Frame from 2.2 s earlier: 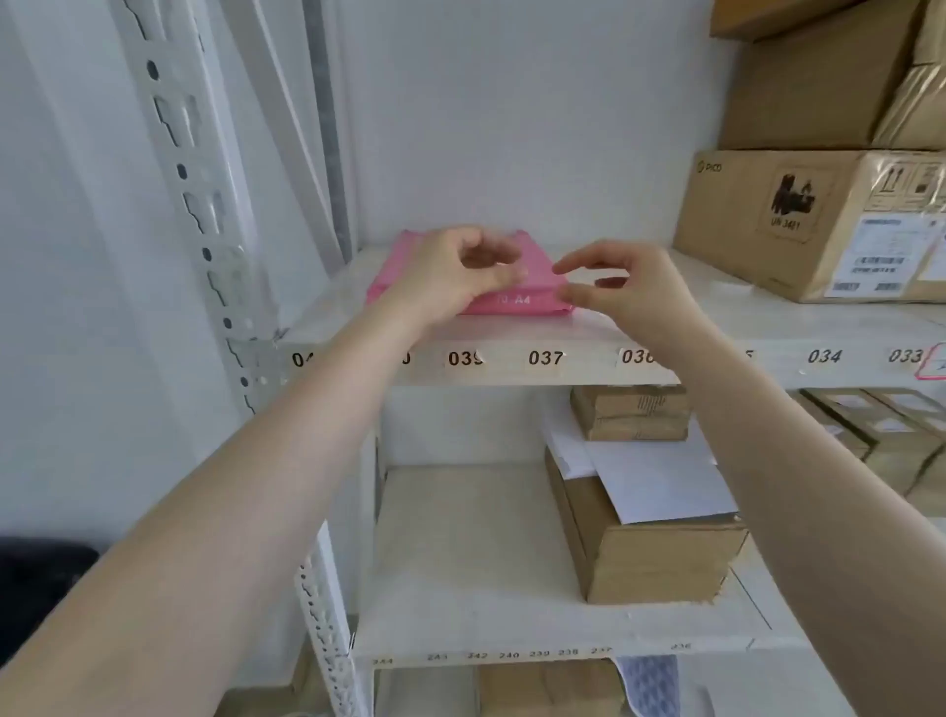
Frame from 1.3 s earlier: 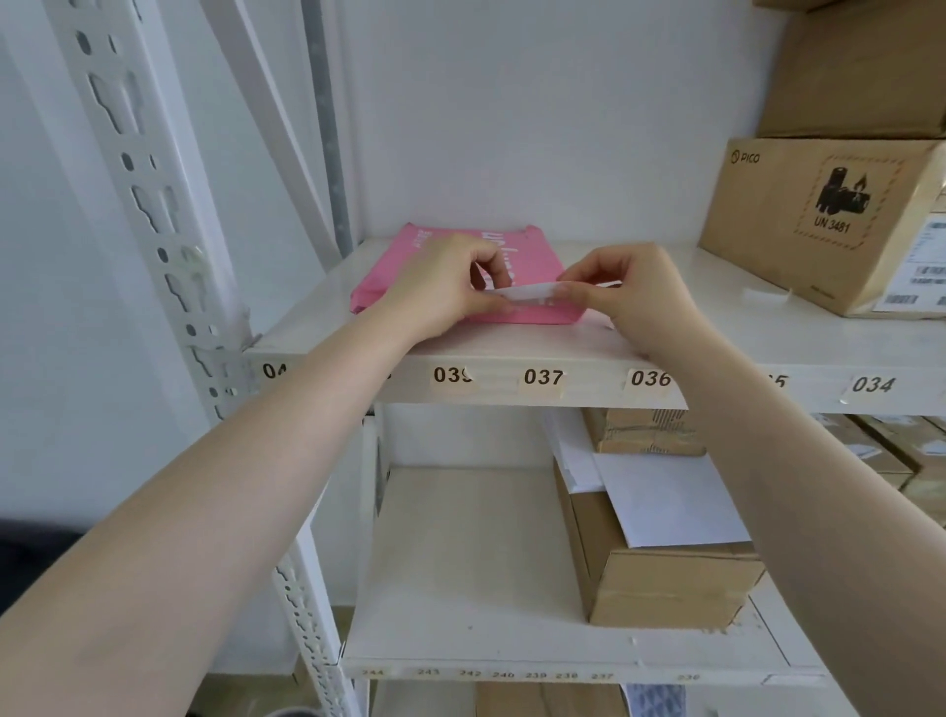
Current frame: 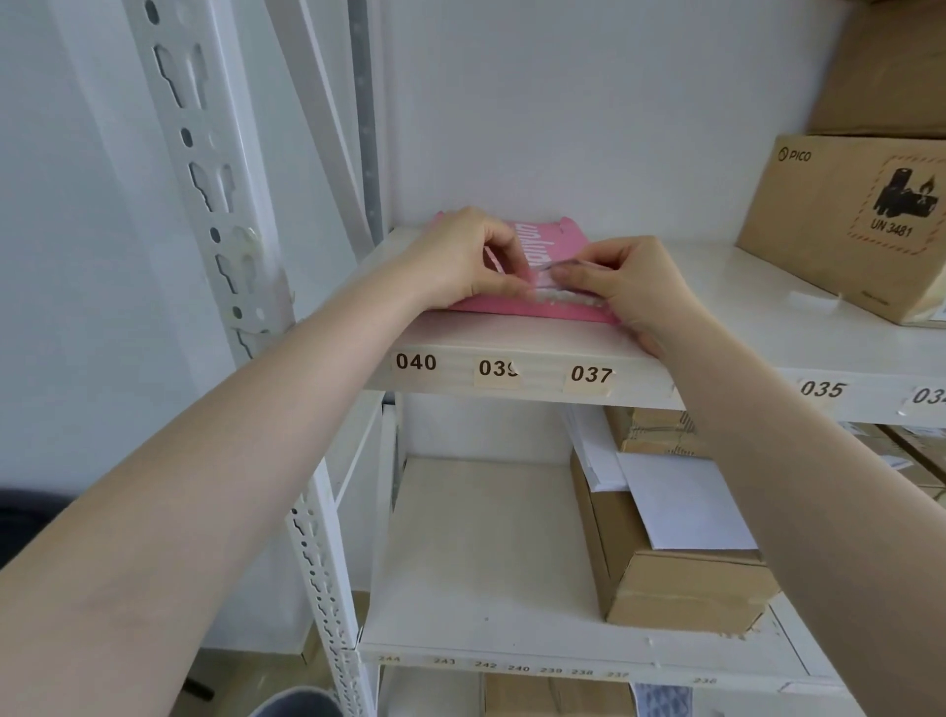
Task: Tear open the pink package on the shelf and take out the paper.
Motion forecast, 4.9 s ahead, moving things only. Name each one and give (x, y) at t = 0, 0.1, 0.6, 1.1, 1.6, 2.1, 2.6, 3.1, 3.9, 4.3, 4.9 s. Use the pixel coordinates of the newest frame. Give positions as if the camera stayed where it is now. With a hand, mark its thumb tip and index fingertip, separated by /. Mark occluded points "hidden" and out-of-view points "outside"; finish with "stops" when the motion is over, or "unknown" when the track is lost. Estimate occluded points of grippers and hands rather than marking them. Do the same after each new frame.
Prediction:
pink paper package: (517, 266) (516, 269) (496, 264) (497, 268) (494, 270) (495, 269) (508, 269) (520, 267) (525, 264) (525, 260) (518, 270)
stack of white paper: hidden hidden hidden hidden hidden hidden hidden (538, 301) (535, 290) (533, 288) (558, 322)
left hand: (540, 301)/(527, 279) (513, 321)/(501, 271) (485, 296)/(466, 284) (475, 295)/(461, 286) (473, 279)/(453, 264) (478, 295)/(484, 274) (496, 310)/(492, 300) (528, 306)/(521, 284) (521, 292)/(517, 279) (518, 281)/(512, 281) (520, 331)/(506, 332)
right hand: (547, 276)/(552, 274) (549, 273)/(552, 271) (481, 286)/(496, 282) (477, 287)/(491, 282) (483, 268)/(497, 272) (495, 283)/(498, 268) (549, 263)/(564, 260) (544, 284)/(566, 281) (548, 279)/(568, 281) (547, 280)/(566, 280) (667, 274)/(664, 307)

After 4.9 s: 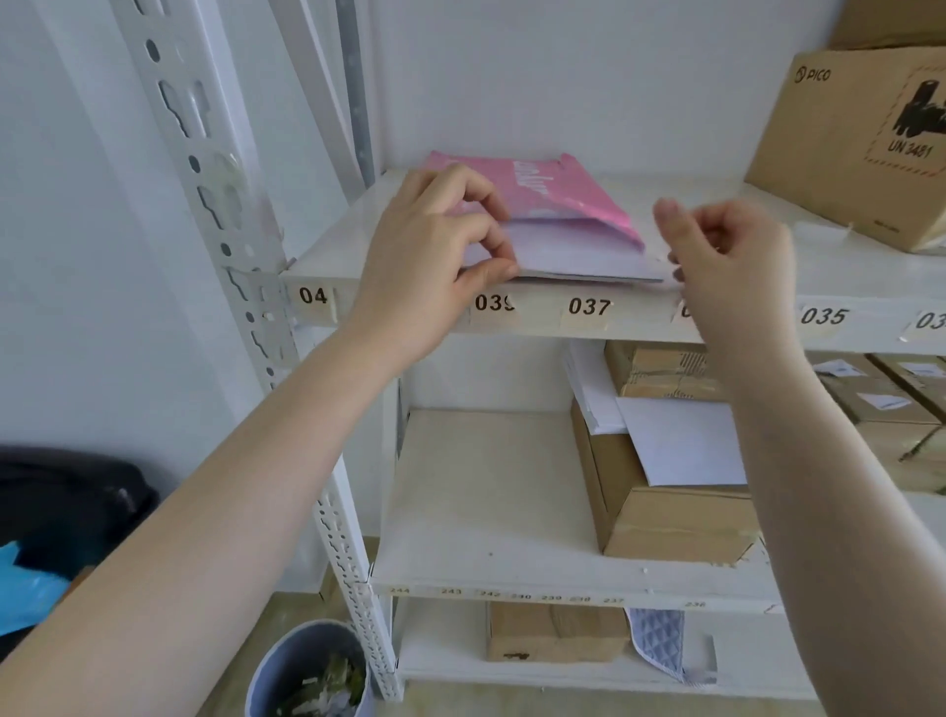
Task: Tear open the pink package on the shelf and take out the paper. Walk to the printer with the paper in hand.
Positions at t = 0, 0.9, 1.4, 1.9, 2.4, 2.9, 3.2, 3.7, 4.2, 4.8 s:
stack of white paper: (554, 248) (506, 351) (555, 455) outside hidden hidden hidden hidden hidden hidden
left hand: (515, 259)/(501, 261) (390, 318)/(408, 350) (488, 487)/(499, 482) outside outside unknown
right hand: (668, 194)/(664, 233) (600, 335)/(583, 357) (657, 504)/(635, 514) outside unknown

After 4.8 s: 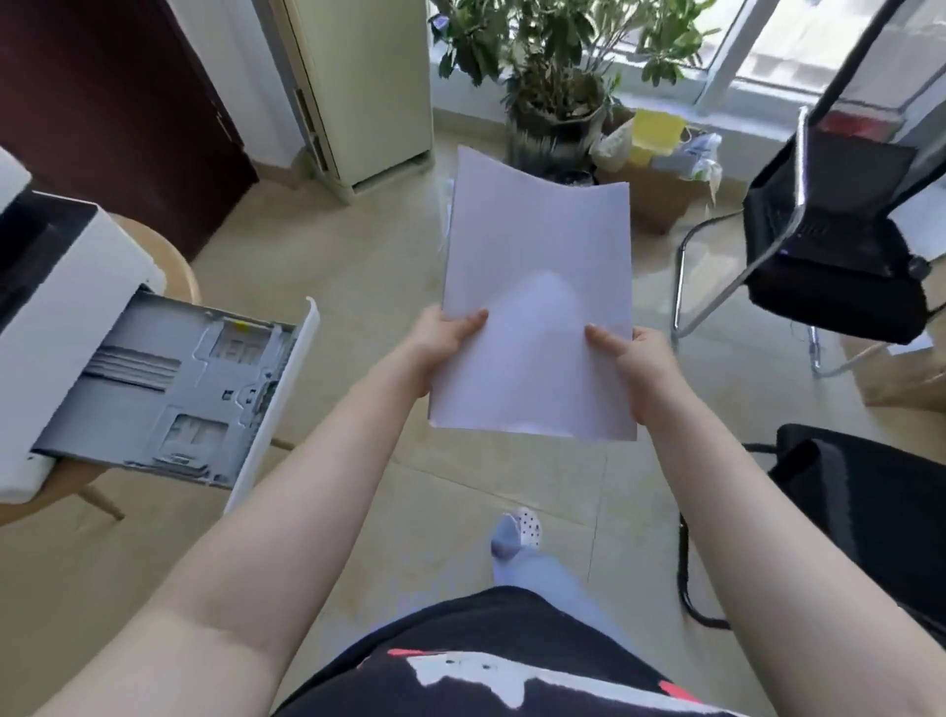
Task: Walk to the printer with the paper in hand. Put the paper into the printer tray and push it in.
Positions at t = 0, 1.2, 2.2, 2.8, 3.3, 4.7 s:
stack of white paper: (537, 302) (262, 150) (183, 383) stops
left hand: (486, 315)/(491, 318) (244, 154)/(247, 167) (162, 404)/(184, 416) (156, 419)/(154, 430) (159, 423)/(154, 436) (217, 399)/(114, 473)
right hand: (584, 332)/(580, 335) (292, 124)/(306, 136) (221, 344)/(238, 348) (205, 343)/(214, 343) (207, 347)/(218, 348) (230, 377)/(228, 307)

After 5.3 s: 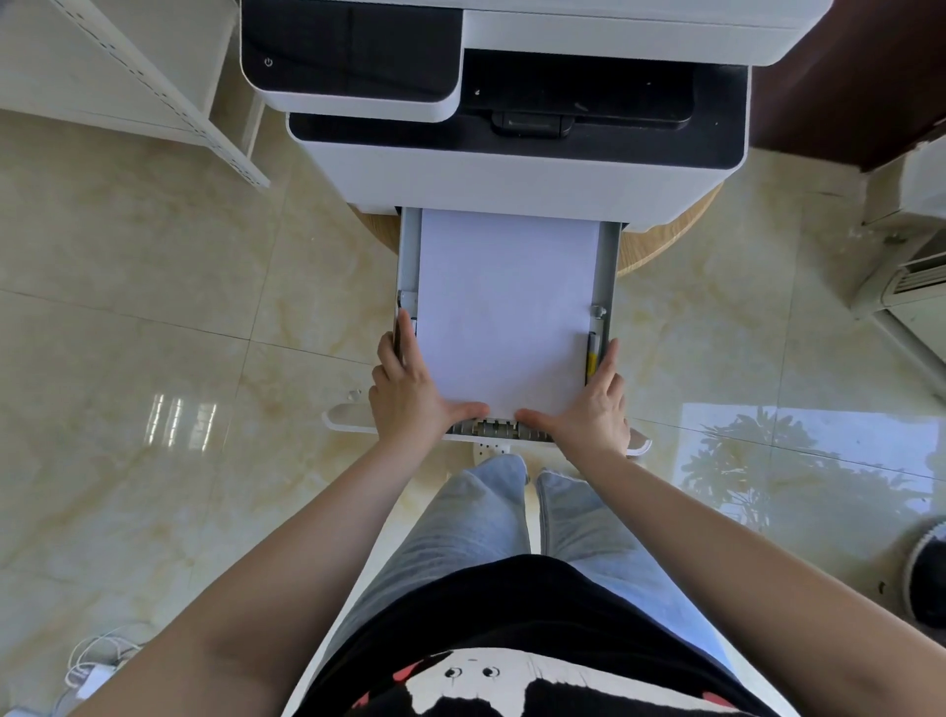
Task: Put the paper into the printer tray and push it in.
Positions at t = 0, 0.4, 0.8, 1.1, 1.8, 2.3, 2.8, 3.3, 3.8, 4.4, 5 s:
left hand: (493, 411)/(398, 313) (482, 409)/(393, 310) (469, 405)/(382, 308) (463, 323)/(374, 295) (444, 300)/(405, 299) (437, 360)/(420, 365) (457, 400)/(390, 352) (402, 334)/(397, 347) (405, 336)/(398, 353) (405, 345)/(401, 339) (409, 342)/(404, 346)
right hand: (512, 414)/(618, 340) (518, 412)/(620, 341) (527, 411)/(627, 338) (552, 340)/(623, 327) (557, 308)/(600, 304) (554, 392)/(575, 391) (535, 411)/(590, 388) (592, 360)/(590, 372) (590, 361)/(583, 369) (592, 367)/(601, 369) (589, 361)/(595, 364)

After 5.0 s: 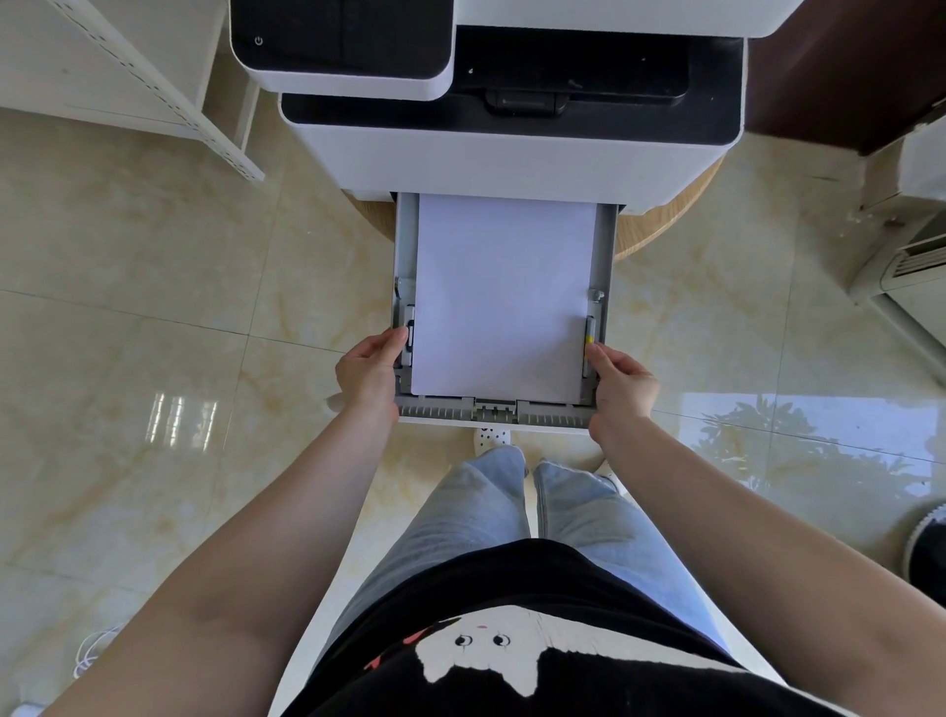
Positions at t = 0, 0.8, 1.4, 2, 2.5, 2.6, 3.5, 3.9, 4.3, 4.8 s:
stack of white paper: (503, 297) (503, 297) (504, 297) (503, 297) (502, 299) (502, 299) (502, 299) (502, 299) (502, 282) (506, 220)
gray printer paper tray: (501, 312) (501, 312) (501, 312) (501, 312) (501, 312) (501, 312) (501, 312) (499, 305) (501, 293) (503, 235)
left hand: (407, 329)/(403, 333) (423, 337)/(398, 341) (444, 350)/(388, 334) (456, 383)/(390, 337) (443, 355)/(385, 319) (418, 339)/(386, 328) (410, 429)/(330, 417) (450, 422)/(425, 414) (449, 388)/(445, 394) (459, 260)/(443, 281)
right hand: (588, 344)/(593, 347) (578, 350)/(592, 355) (563, 368)/(609, 356) (540, 383)/(604, 347) (559, 364)/(610, 341) (589, 350)/(608, 352) (615, 432)/(662, 433) (556, 436)/(559, 425) (565, 400)/(565, 394) (563, 273)/(571, 292)

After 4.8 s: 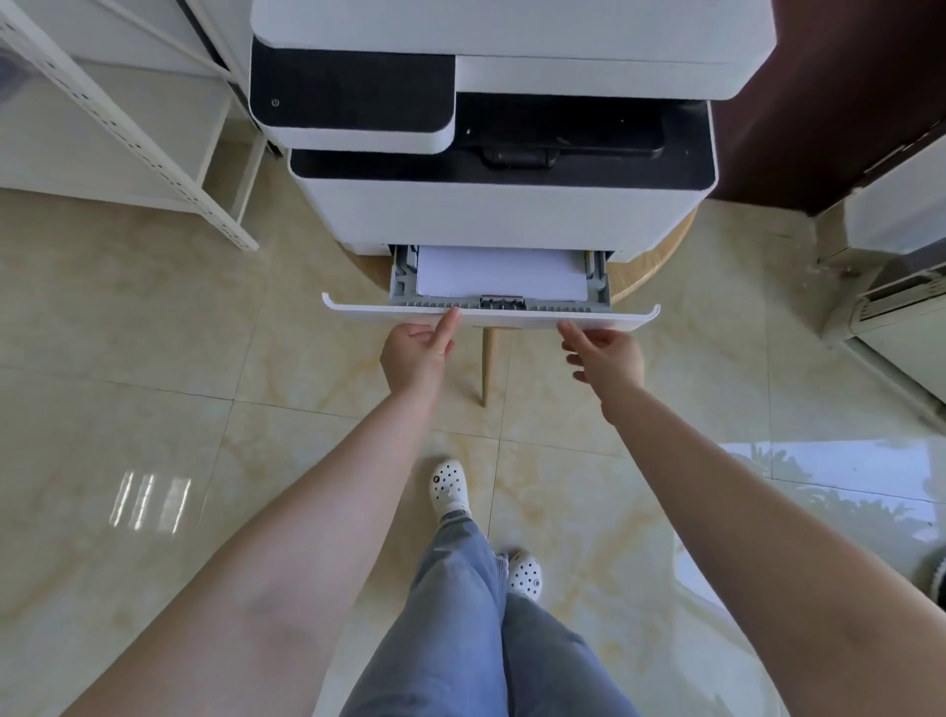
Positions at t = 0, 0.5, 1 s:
gray printer paper tray: (498, 287) (498, 274) (502, 256)
left hand: (459, 309)/(442, 331) (457, 274)/(337, 280) (459, 245)/(337, 258)
right hand: (561, 318)/(568, 338) (544, 274)/(577, 296) (547, 245)/(578, 272)

